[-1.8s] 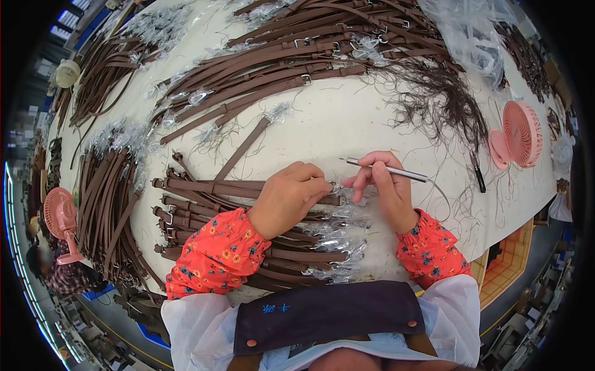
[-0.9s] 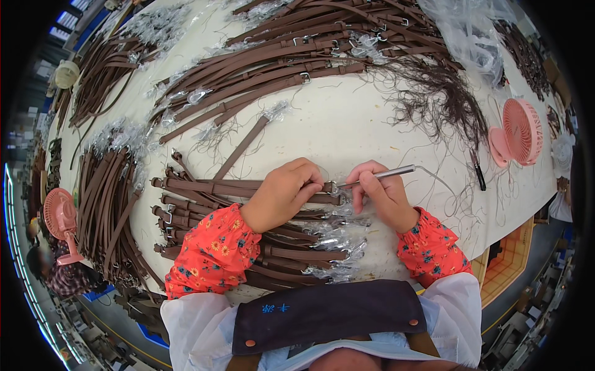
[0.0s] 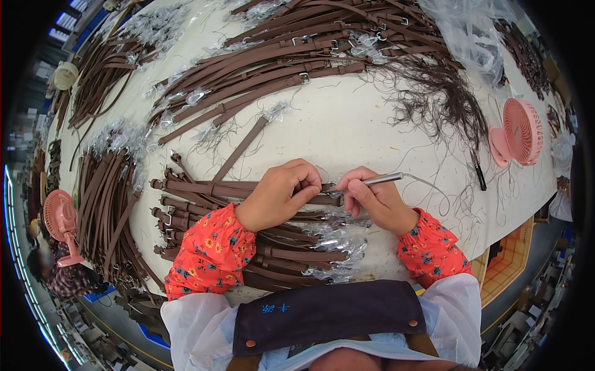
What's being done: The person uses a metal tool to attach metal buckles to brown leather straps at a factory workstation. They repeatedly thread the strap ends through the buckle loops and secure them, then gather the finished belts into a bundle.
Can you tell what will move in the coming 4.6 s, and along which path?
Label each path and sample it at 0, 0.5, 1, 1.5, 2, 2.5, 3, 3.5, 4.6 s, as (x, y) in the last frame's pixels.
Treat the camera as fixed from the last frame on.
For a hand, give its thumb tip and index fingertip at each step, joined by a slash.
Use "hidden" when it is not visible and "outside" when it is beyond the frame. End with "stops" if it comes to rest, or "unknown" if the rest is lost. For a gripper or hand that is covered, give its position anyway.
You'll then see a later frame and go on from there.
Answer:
left hand: (315, 191)/(313, 188) (316, 184)/(320, 179) (317, 183)/(321, 178) (313, 184)/(314, 180) stops

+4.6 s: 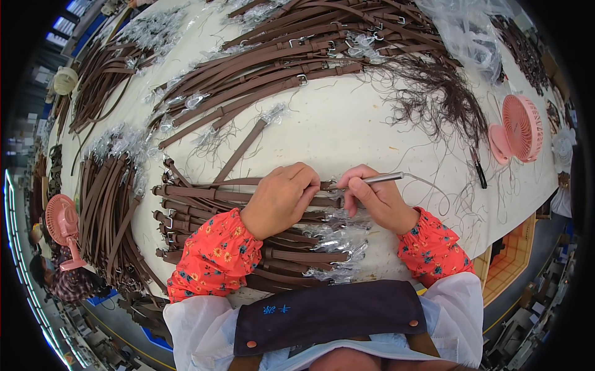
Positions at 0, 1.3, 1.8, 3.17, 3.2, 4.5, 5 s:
corded metal pen tool: (370, 181) (376, 177) (368, 181) (352, 184) (353, 184) (372, 178) (375, 177)
brown leather strap with wrapped clasp: (240, 152) (240, 152) (240, 152) (255, 200) stops
right hand: (353, 181)/(341, 187) (359, 178)/(347, 184) (352, 182)/(339, 187) (344, 186)/(338, 172) (344, 185)/(337, 171) (356, 178)/(346, 187) (356, 177)/(346, 184)

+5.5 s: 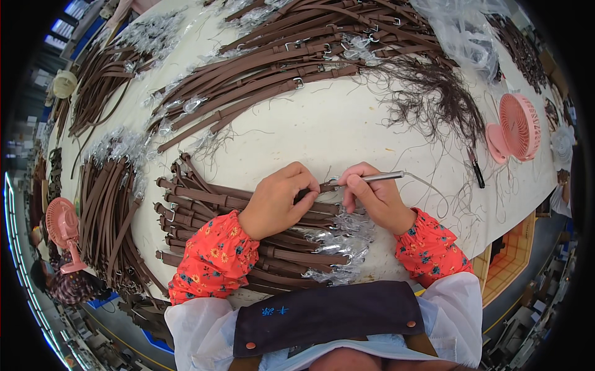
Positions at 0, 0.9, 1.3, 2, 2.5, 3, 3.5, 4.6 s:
corded metal pen tool: (370, 179) (373, 175) (374, 171) (370, 179) (368, 180) (369, 180) (370, 179) (357, 196)
brown leather strap with wrapped clasp: (256, 199) (255, 202) (258, 199) (251, 198) (253, 201) (252, 201) (255, 201) (258, 213)
left hand: (312, 196)/(313, 191) (312, 202)/(310, 197) (313, 207)/(323, 191) (313, 192)/(311, 190) (315, 195)/(314, 191) (314, 201)/(314, 197) (316, 190)/(317, 187) (284, 175)/(286, 162)
right hand: (351, 179)/(342, 184) (359, 174)/(348, 171) (361, 169)/(348, 167) (353, 178)/(343, 192) (352, 181)/(343, 191) unknown

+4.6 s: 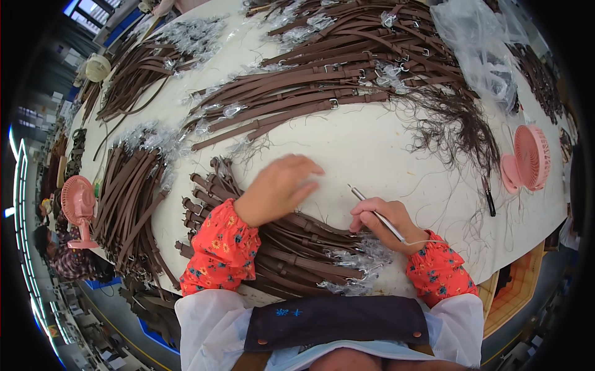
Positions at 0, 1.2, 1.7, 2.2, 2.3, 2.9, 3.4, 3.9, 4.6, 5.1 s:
corded metal pen tool: (377, 213) (373, 195) (385, 208) (403, 193) (412, 190) (402, 185) (408, 184) (393, 194) (390, 195) (397, 191)
brown leather strap with buckle: (263, 122) (176, 131) (244, 134) (154, 114) (157, 73) (292, 179) (289, 184) stops
left hand: (312, 188)/(315, 175) (155, 117)/(190, 94) (213, 117)/(240, 120) (164, 103)/(187, 82) (208, 97)/(224, 77) (304, 189)/(322, 168) (343, 202)/(351, 195) (342, 201)/(341, 196) (343, 202)/(342, 199) (344, 204)/(348, 197)
right hand: (362, 216)/(355, 212) (364, 198)/(360, 188) (366, 212)/(361, 206) (392, 189)/(382, 181) (402, 183)/(393, 174) (391, 178)/(384, 166) (401, 179)/(384, 176) (376, 194)/(364, 204) (373, 195)/(363, 204) (382, 187)/(370, 197)

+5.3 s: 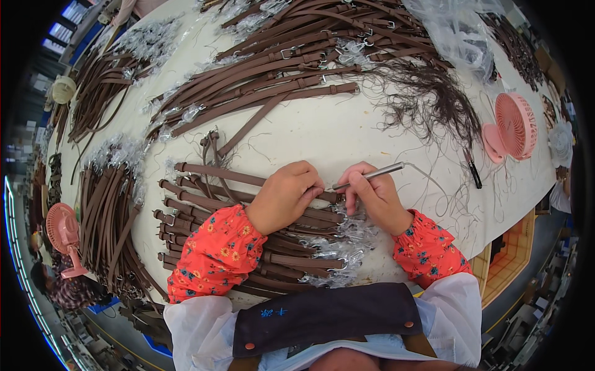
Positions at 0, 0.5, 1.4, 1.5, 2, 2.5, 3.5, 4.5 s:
left hand: (315, 192)/(318, 187) (315, 191)/(315, 186) (302, 170)/(302, 162) (305, 187)/(308, 180) (312, 194)/(311, 184) (312, 188)/(311, 181) (310, 182)/(308, 175) (309, 193)/(311, 183)
right hand: (354, 174)/(342, 185) (348, 180)/(338, 189) (353, 175)/(341, 184) (356, 172)/(343, 179) (356, 176)/(342, 180) (349, 181)/(338, 187) (349, 180)/(338, 185) (358, 172)/(345, 168)

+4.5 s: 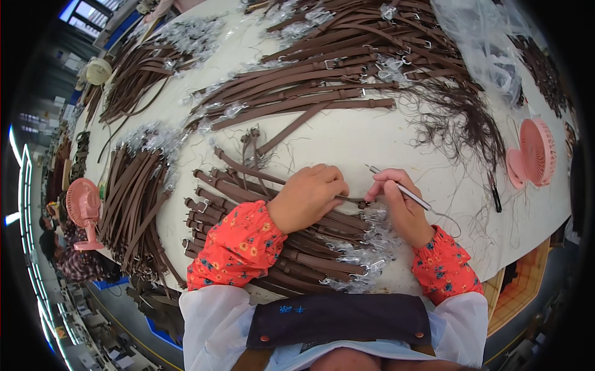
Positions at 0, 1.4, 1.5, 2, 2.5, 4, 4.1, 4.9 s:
corded metal pen tool: (400, 187) (392, 186) (387, 186) (381, 191) (390, 189) (399, 190) stops
brown leather strap with buckle: (284, 183) (281, 154) (279, 156) (290, 168) (285, 178) (281, 185) stops
left hand: (339, 199)/(342, 189) (199, 134)/(206, 127) (197, 140)/(195, 131) (338, 196)/(346, 185) (341, 196)/(351, 179) (341, 198)/(338, 195) (340, 199)/(336, 197) (342, 209)/(338, 206)
right hand: (388, 183)/(375, 178) (370, 191)/(374, 177) (366, 193)/(370, 178) (367, 196)/(368, 181) (378, 190)/(375, 176) (382, 189)/(371, 195) (382, 189)/(370, 196) unknown

